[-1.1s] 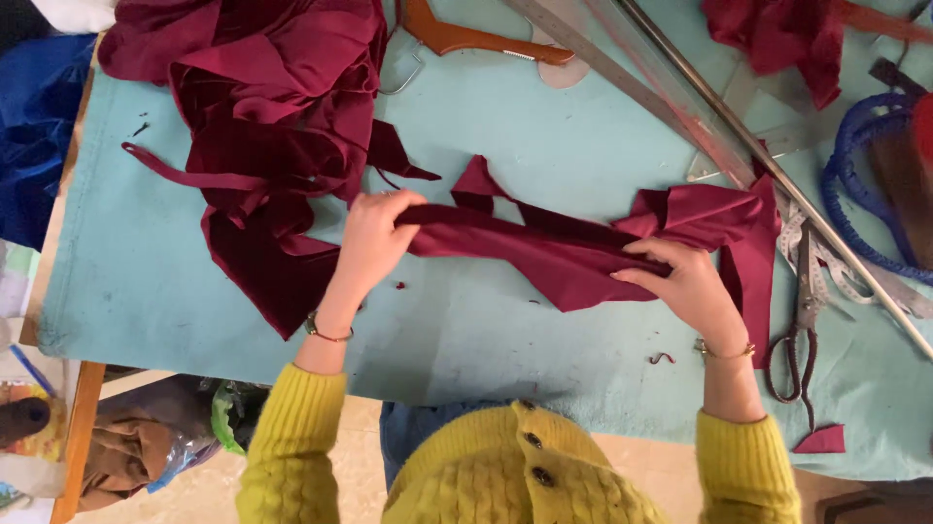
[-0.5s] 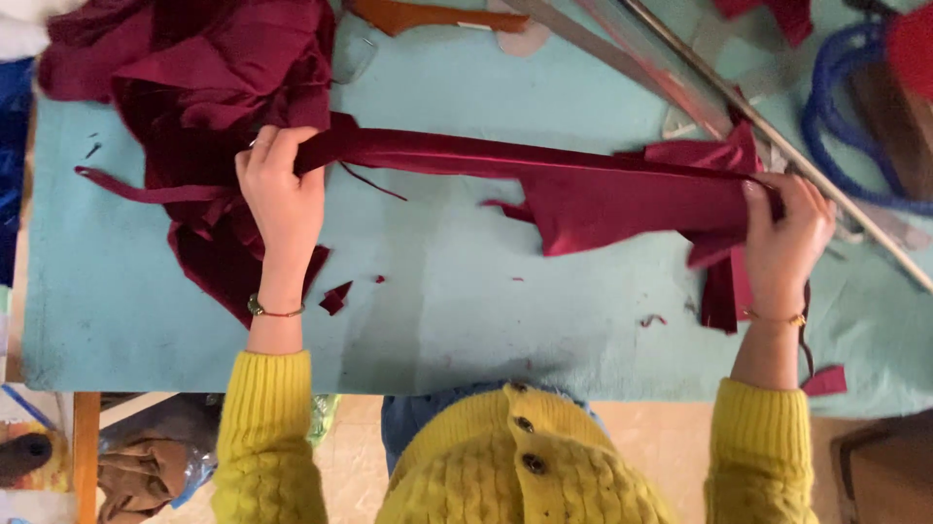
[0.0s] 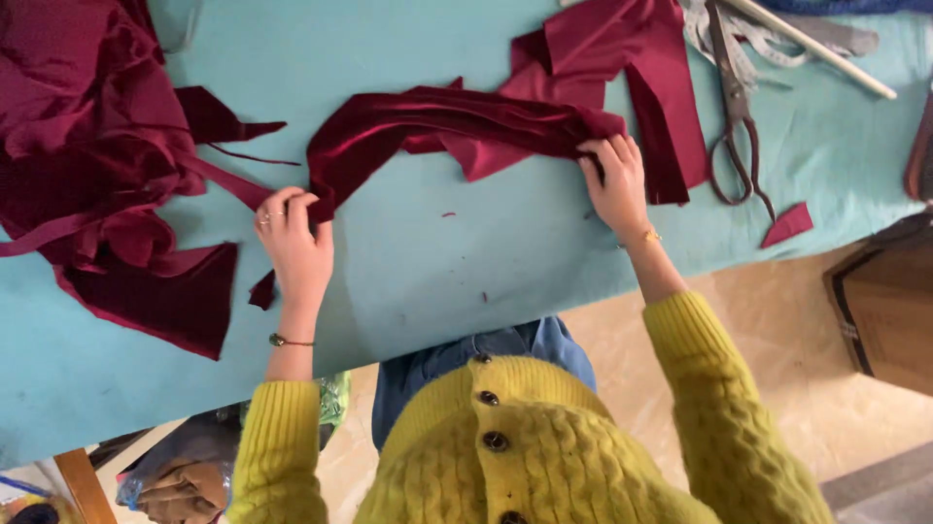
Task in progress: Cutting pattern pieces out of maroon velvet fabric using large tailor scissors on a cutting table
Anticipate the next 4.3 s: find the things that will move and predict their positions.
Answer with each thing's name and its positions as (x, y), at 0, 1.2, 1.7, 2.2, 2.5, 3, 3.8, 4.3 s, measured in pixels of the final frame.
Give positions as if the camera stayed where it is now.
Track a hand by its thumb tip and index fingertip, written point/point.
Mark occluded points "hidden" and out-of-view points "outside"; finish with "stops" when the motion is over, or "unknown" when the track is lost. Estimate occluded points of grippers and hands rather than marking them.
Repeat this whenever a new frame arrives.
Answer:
long maroon velvet strip: (469, 116) (436, 123) (423, 122) (427, 137) (422, 136) (408, 155) (368, 193) outside
left hand: (320, 213)/(316, 202) (315, 224)/(307, 217) (308, 223)/(301, 215) (266, 224)/(263, 221) (261, 225)/(253, 215) (265, 238)/(248, 223) (184, 231)/(181, 212) outside
right hand: (587, 156)/(583, 149) (583, 159)/(582, 154) (584, 159)/(584, 154) (629, 100)/(626, 99) (608, 103)/(605, 104) (598, 111)/(594, 110) (549, 136)/(548, 118) outside

